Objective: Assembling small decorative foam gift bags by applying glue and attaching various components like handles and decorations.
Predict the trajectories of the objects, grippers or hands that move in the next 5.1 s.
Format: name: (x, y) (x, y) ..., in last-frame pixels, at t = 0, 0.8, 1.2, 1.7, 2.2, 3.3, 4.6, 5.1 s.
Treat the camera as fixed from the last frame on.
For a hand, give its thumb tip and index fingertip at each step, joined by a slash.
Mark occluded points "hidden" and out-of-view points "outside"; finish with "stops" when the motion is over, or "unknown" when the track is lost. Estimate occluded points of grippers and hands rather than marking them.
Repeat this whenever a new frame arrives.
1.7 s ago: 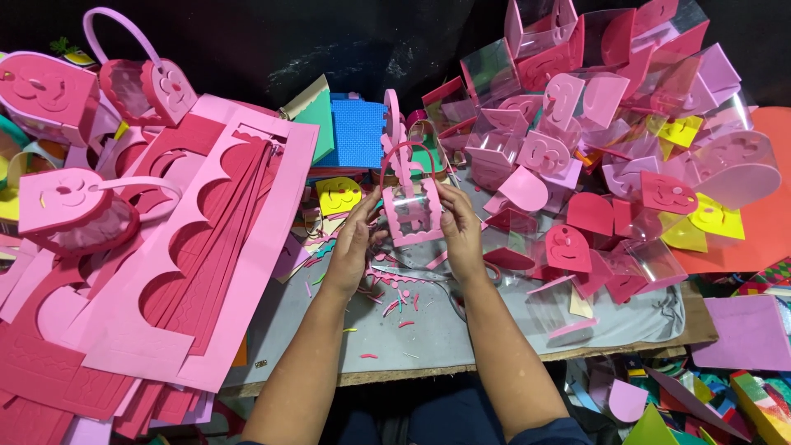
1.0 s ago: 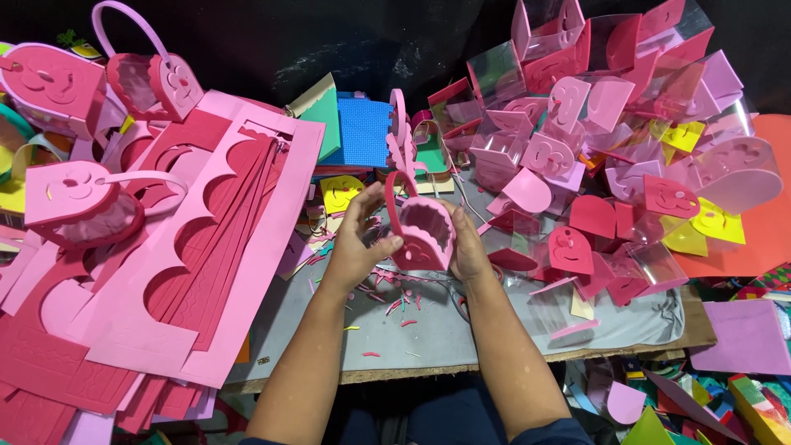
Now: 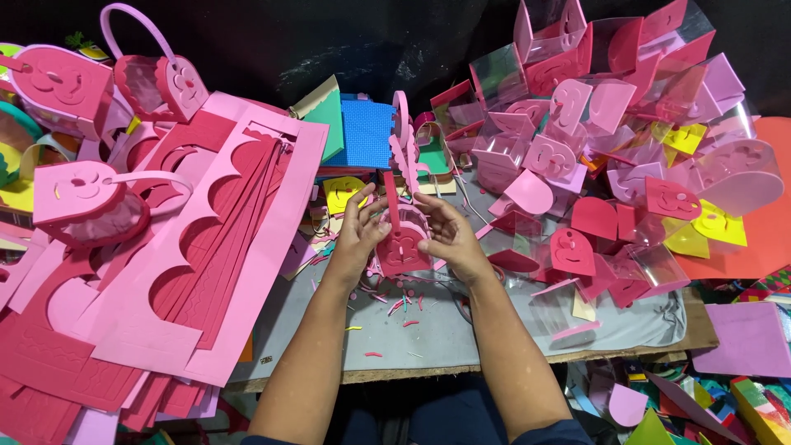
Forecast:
red and pink foam gift basket with red handle: (403, 240) (407, 227) (416, 216) (407, 214) (405, 219) (373, 223) (4, 147) outside
left hand: (389, 226)/(371, 187) (389, 246)/(370, 186) (374, 226)/(376, 221) (364, 224)/(370, 224) (391, 268)/(375, 186) (367, 230)/(340, 185) outside (144, 144)/(82, 129)
right hand: (414, 248)/(418, 195) (413, 254)/(432, 185) (416, 242)/(441, 187) (419, 241)/(429, 192) (419, 249)/(428, 189) (431, 227)/(450, 176) (423, 222)/(422, 204) (419, 224)/(416, 210)

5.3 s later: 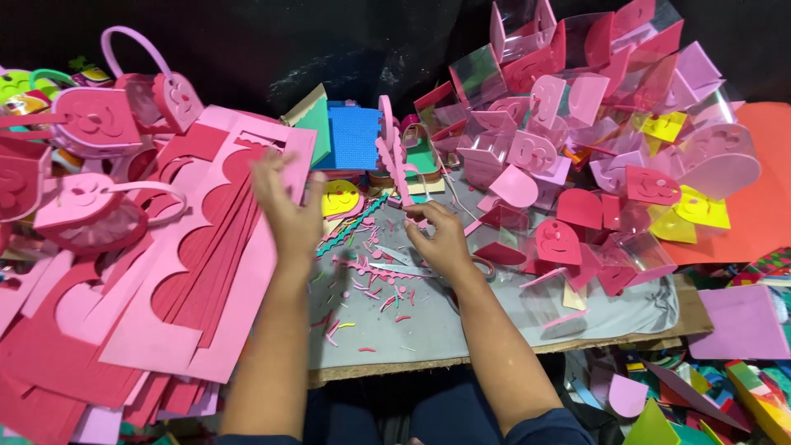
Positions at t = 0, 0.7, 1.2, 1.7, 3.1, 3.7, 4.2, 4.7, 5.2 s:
clear plastic bag body with red foam sides: (501, 236) (493, 235) (445, 206) (378, 213) (379, 208) (384, 205) (380, 208) stops
pink foam sheet with arch cutouts: (241, 245) (241, 245) (241, 245) (241, 245) (241, 245) (241, 245) (248, 239) (284, 197) (288, 196)
left hand: (320, 175)/(294, 159) (353, 194)/(350, 184) (376, 212)/(374, 202) (341, 195)/(353, 192) (347, 204)/(341, 188) (181, 325)/(103, 317) (184, 297)/(164, 302) (305, 249)/(300, 242) (317, 239)/(321, 247)
right hand: (406, 222)/(402, 209) (490, 222)/(500, 203) (468, 200)/(459, 174) (389, 206)/(397, 187) (385, 237)/(399, 188) (386, 230)/(403, 186) (372, 235)/(389, 188) (329, 270)/(325, 257) (333, 262)/(336, 258)

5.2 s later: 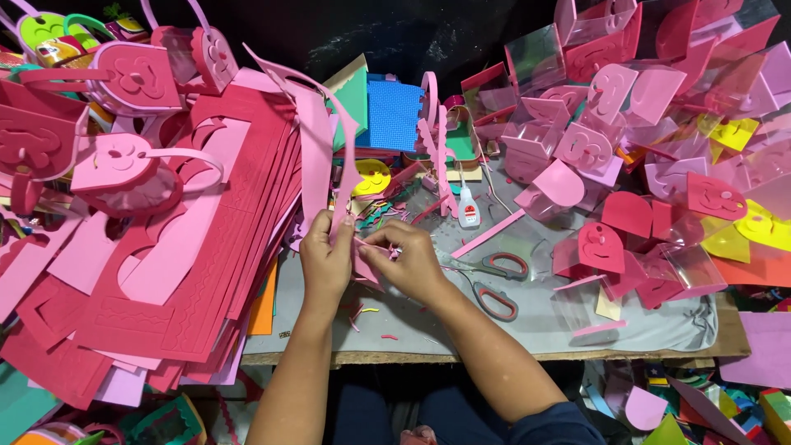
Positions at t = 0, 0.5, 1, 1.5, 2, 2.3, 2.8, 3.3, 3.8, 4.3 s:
pink foam sheet with arch cutouts: (319, 173) (319, 168) (315, 167) (316, 167) (317, 166) (317, 166) (319, 167) (319, 169) (321, 176) (217, 222)
short pink scalloped foam strip: hidden hidden hidden hidden hidden hidden hidden (390, 223) (472, 205) (480, 199)
short pink scalloped foam strip: hidden hidden (404, 230) (394, 231) (393, 235) (394, 234) (413, 227) (434, 218) (452, 203) (462, 200)
left hand: (346, 221)/(349, 230) (356, 218)/(357, 232) (334, 216)/(335, 220) (351, 221)/(351, 223) (357, 229)/(356, 238) (354, 223)/(358, 235) (354, 223)/(351, 232) (331, 218)/(334, 227) (314, 219)/(311, 221) (13, 237)/(29, 318)
right hand: (360, 247)/(363, 243) (364, 244)/(368, 242) (410, 209)/(410, 218) (363, 250)/(370, 226) (363, 252)/(366, 247) (366, 259)/(371, 253) (360, 245)/(367, 236) (418, 209)/(415, 230) (473, 189)/(466, 193) (478, 187)/(474, 170)

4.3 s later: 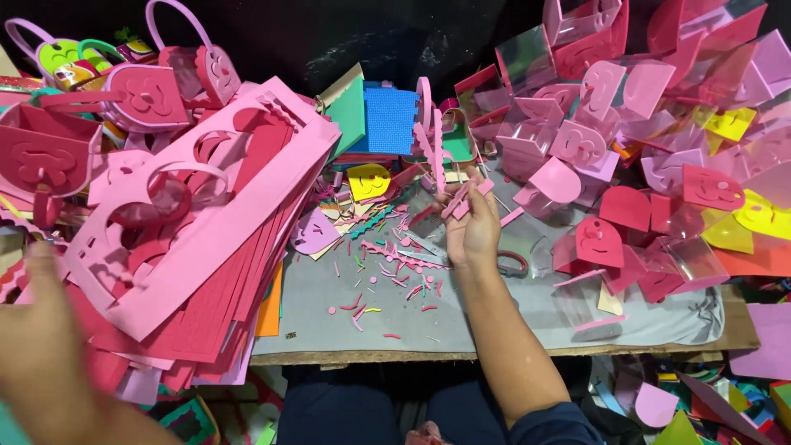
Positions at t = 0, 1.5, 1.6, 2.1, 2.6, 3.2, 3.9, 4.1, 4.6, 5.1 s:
short pink scalloped foam strip: (475, 198) (469, 209) (471, 193) (421, 211) (394, 198) (401, 206) stops
small white glue bottle: (455, 207) (455, 207) (455, 207) (462, 204) (467, 203) (493, 183) stops
left hand: (39, 244)/(53, 320) (387, 203)/(378, 203) (407, 213)/(399, 213) (420, 225)/(415, 221) (395, 204)/(389, 197) (395, 210)/(397, 196) (397, 212)/(404, 196) stops
right hand: (472, 186)/(468, 170) (482, 187)/(476, 165) (468, 187)/(464, 165) (443, 208)/(443, 172) (460, 216)/(473, 192) (499, 180)/(501, 176) stops

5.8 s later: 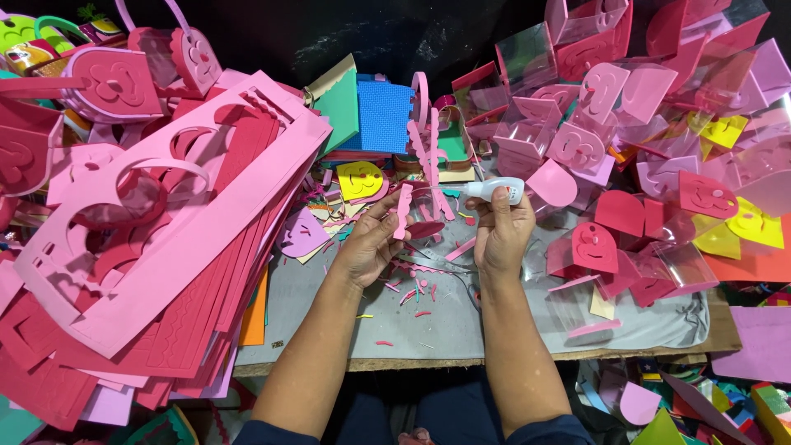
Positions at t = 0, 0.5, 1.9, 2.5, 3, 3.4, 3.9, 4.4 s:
small white glue bottle: (498, 190) (501, 191) (494, 195) (493, 197) (495, 198) (495, 198) (491, 201) (485, 204)
right hand: (502, 187)/(497, 184) (505, 188)/(499, 185) (500, 193)/(496, 189) (497, 193)/(494, 190) (498, 195)/(495, 190) (498, 196)/(496, 191) (494, 198)/(491, 193) (488, 201)/(484, 196)

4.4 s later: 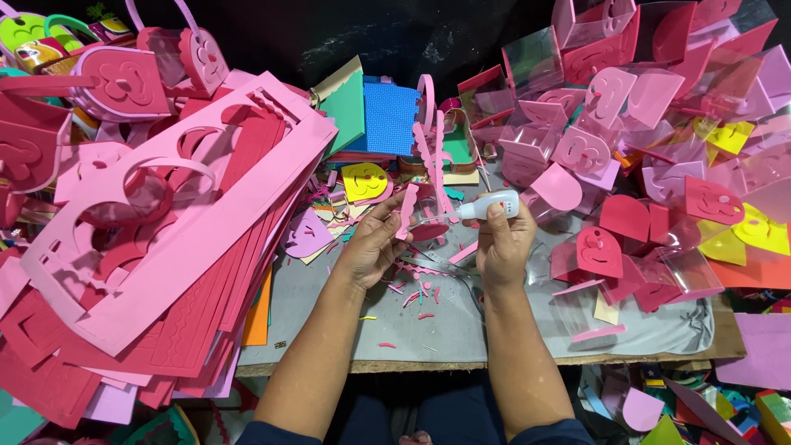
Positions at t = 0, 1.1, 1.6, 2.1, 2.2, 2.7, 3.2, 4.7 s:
clear plastic bag body with red foam sides: (426, 213) (426, 213) (426, 213) (426, 213) (426, 213) (426, 213) (439, 214) (442, 256)
short pink scalloped foam strip: (407, 211) (394, 206) (419, 232) (428, 239) (428, 237) (487, 190) (476, 189) (438, 213)
small white glue bottle: (492, 206) (468, 202) (469, 207) (469, 207) (469, 207) (469, 207) hidden hidden
left hand: (397, 213)/(406, 194) (387, 212)/(392, 193) (416, 235)/(421, 198) (420, 238)/(433, 204) (418, 237)/(432, 206) (410, 224)/(393, 197) (408, 218)/(419, 210) (410, 220)/(411, 232)
right hand: (493, 203)/(490, 198) (462, 204)/(472, 194) (436, 230)/(427, 216) (429, 240)/(421, 233) (429, 238)/(424, 233) (497, 193)/(484, 184) (488, 194)/(475, 187) (442, 223)/(443, 205)

